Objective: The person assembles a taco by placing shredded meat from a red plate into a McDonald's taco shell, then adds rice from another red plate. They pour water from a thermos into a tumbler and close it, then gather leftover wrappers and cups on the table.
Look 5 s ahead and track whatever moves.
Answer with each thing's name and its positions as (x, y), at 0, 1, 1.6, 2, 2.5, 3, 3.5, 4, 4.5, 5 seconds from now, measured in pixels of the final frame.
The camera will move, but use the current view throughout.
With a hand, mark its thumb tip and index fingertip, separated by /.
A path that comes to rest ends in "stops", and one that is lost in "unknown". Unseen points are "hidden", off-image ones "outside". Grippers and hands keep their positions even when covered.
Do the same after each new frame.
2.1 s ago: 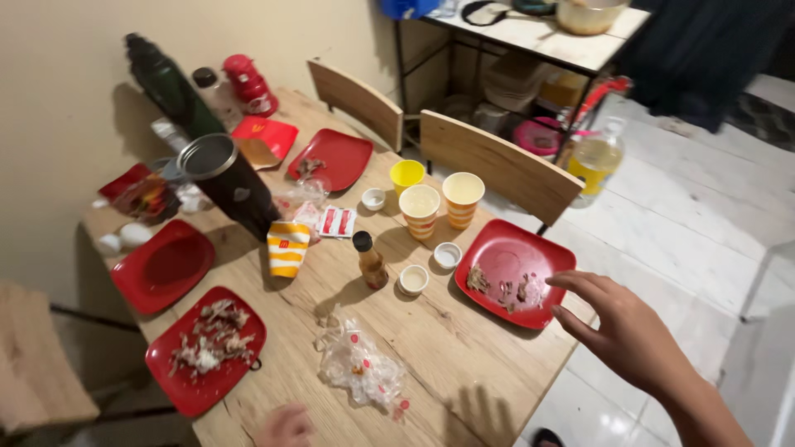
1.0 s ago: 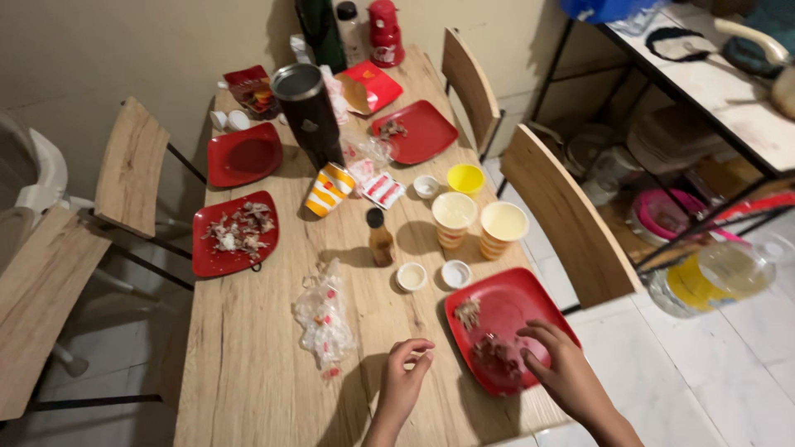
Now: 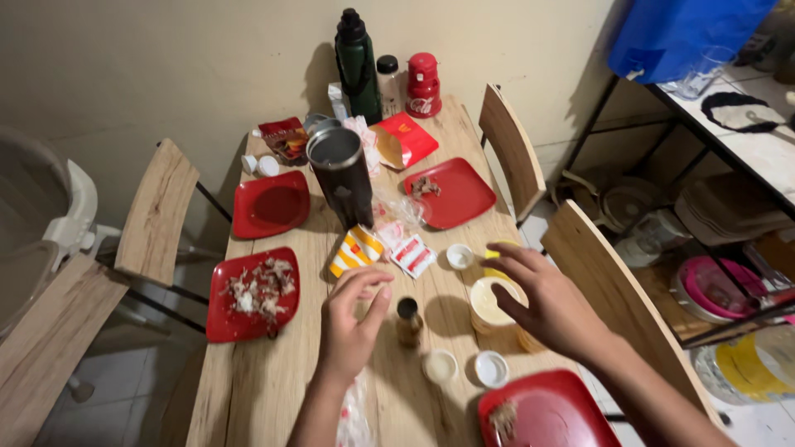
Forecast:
red McDonald's fries carton: (401, 142) (401, 142) (399, 147) (410, 150) (423, 140) (415, 305) outside outside outside outside
chicken bones and meat scraps: (503, 422) (503, 422) (503, 422) (503, 422) (503, 422) (503, 422) (503, 422) (503, 422) (503, 422) outside
left hand: (387, 291)/(389, 280) (356, 187)/(327, 170) (357, 187)/(330, 171) (357, 188)/(330, 171) (361, 209)/(328, 178) (391, 389)/(377, 350) outside outside outside outside
right hand: (495, 297)/(485, 267) (415, 214)/(412, 199) (407, 195)/(406, 186) (427, 180)/(431, 177) (462, 197)/(466, 188) (487, 396)/(487, 370) outside outside outside outside/(500, 429)

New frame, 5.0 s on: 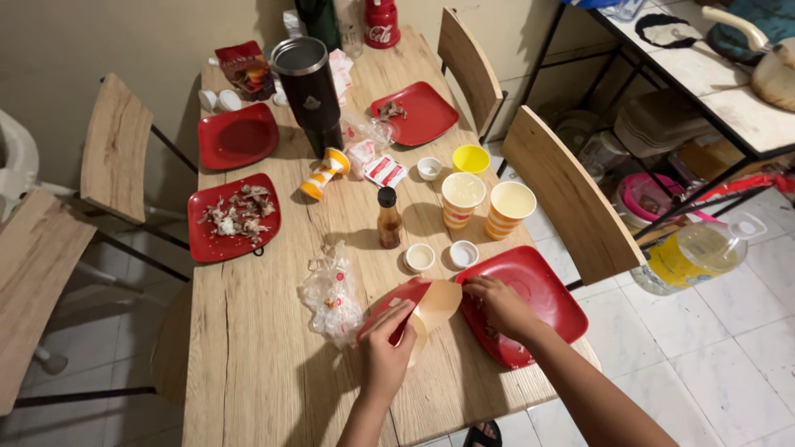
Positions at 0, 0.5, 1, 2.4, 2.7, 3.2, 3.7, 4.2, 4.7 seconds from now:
chicken bones and meat scraps: (488, 317) (491, 314) (448, 287) (487, 319) (488, 311) (445, 286) (494, 318) (479, 311) (481, 310)
left hand: (409, 322)/(408, 302) (412, 315)/(410, 297) (405, 307)/(405, 290) (408, 303)/(407, 286) stops
right hand: (492, 306)/(465, 286) (495, 301)/(486, 289) (454, 296)/(446, 279) (495, 310)/(473, 293) (492, 305)/(480, 296) (456, 290)/(448, 275) (503, 307)/(488, 287) (482, 310)/(471, 303) (490, 310)/(476, 302)

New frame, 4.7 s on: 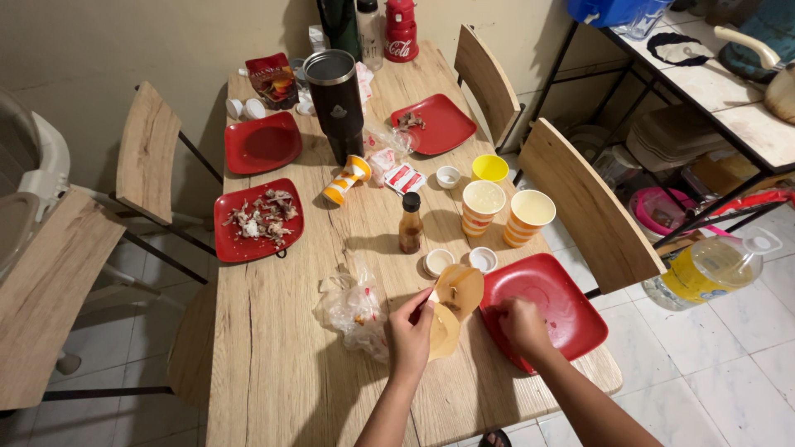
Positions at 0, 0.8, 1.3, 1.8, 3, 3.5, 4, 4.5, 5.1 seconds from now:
chicken bones and meat scraps: (498, 315) (453, 296) (460, 295) (460, 294) (461, 294) (460, 300) stops
right hand: (507, 315)/(493, 307) (485, 283)/(478, 274) (522, 328)/(496, 313) (543, 361)/(506, 332) (527, 319)/(530, 315) (467, 296)/(460, 288) (525, 322)/(507, 303) (519, 342)/(498, 329) (516, 336)/(494, 319)

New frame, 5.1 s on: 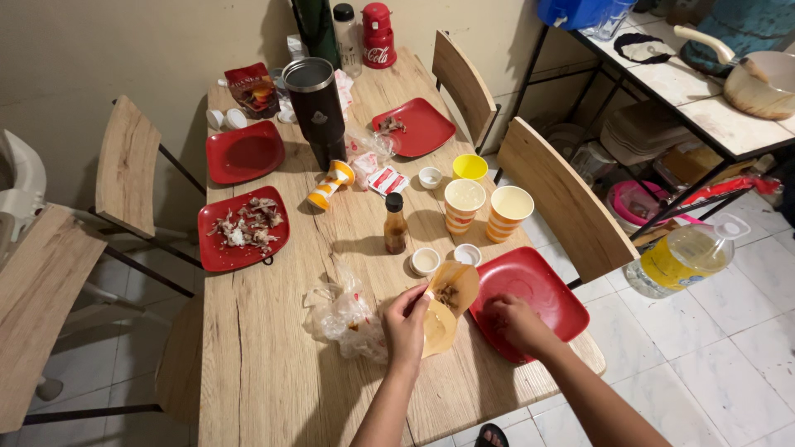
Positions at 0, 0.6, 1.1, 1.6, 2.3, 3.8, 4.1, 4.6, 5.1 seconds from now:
red McDonald's fries carton: (445, 305) (444, 301) (436, 298) (404, 289) (403, 280) stops
chicken bones and meat scraps: (447, 293) (449, 286) (450, 279) (416, 270) (411, 258) stops
left hand: (426, 294)/(426, 285) (420, 290)/(419, 278) (410, 284)/(410, 271) (368, 284)/(369, 272) (366, 277)/(366, 266) (373, 278)/(371, 266) (379, 275)/(377, 265) stops
right hand: (505, 326)/(483, 310) (498, 316)/(501, 312) (453, 281)/(449, 267) (470, 278)/(468, 269) (404, 382)/(413, 341) (416, 362)/(421, 360) (421, 375)/(417, 353) (408, 372)/(396, 361) (404, 372)/(390, 361)

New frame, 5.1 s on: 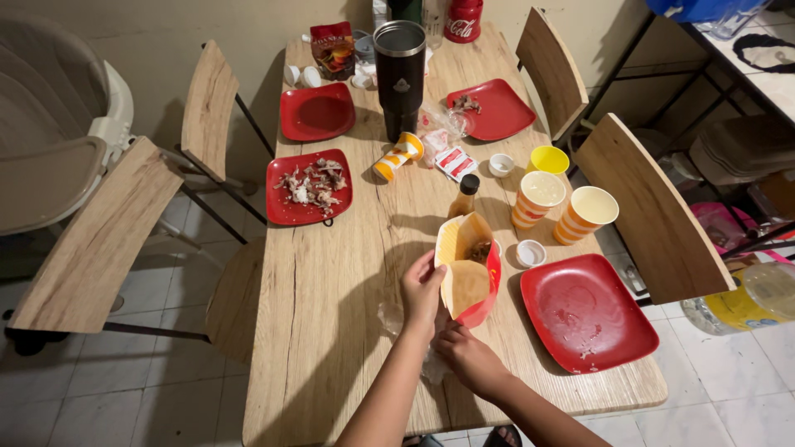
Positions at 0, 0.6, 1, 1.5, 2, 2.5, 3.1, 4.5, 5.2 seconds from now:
red McDonald's fries carton: (467, 269) (475, 269) (474, 270) (475, 268) (484, 277) stops
crumpled clear plastic bag: (416, 338) (416, 338) (416, 338) (416, 338) (416, 338) (416, 338) (416, 338) (398, 328) (403, 332)
left hand: (443, 266)/(437, 250) (451, 273)/(445, 252) (447, 270)/(443, 250) (453, 273)/(447, 253) (466, 278)/(461, 257) (468, 281)/(464, 260) (471, 281)/(463, 264) (479, 345)/(461, 336) (474, 330)/(474, 326)
right hand: (448, 361)/(436, 347) (450, 357)/(446, 350) (453, 363)/(446, 354) (472, 348)/(464, 332) (487, 253)/(483, 238) (493, 245)/(486, 241) (505, 243)/(494, 233) (481, 333)/(488, 313) (482, 335)/(487, 327)

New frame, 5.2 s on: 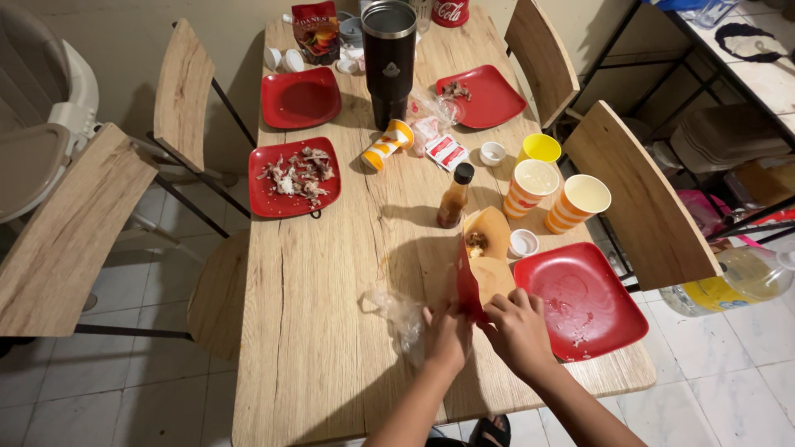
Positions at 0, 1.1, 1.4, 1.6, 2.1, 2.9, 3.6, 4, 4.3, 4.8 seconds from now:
red McDonald's fries carton: (484, 264) (493, 263) (504, 265) (525, 263) (526, 262) (376, 271) (378, 275) (388, 280) (391, 284) (403, 285)
crumpled clear plastic bag: (402, 325) (421, 311) (434, 311) (436, 304) (442, 299) (434, 322) stops
chicken bones and meat scraps: (476, 242) (481, 241) (488, 243) (511, 236) (510, 235) (377, 251) (380, 257) (390, 263) (394, 267) (405, 270)
left hand: (471, 321)/(471, 316) (466, 328)/(465, 322) (469, 323)/(463, 321) (477, 347)/(472, 341) (456, 345)/(465, 338) (360, 314)/(351, 287) (350, 307)/(348, 280) (359, 310)/(357, 287) (362, 311)/(362, 287) (373, 312)/(373, 288)
right hand: (481, 326)/(486, 318) (501, 323)/(500, 317) (513, 330)/(516, 322) (528, 329)/(534, 319) (525, 335)/(533, 328) (397, 357)/(380, 337) (455, 381)/(428, 356) (460, 394)/(436, 367) (470, 389)/(458, 373) (493, 400)/(478, 383)

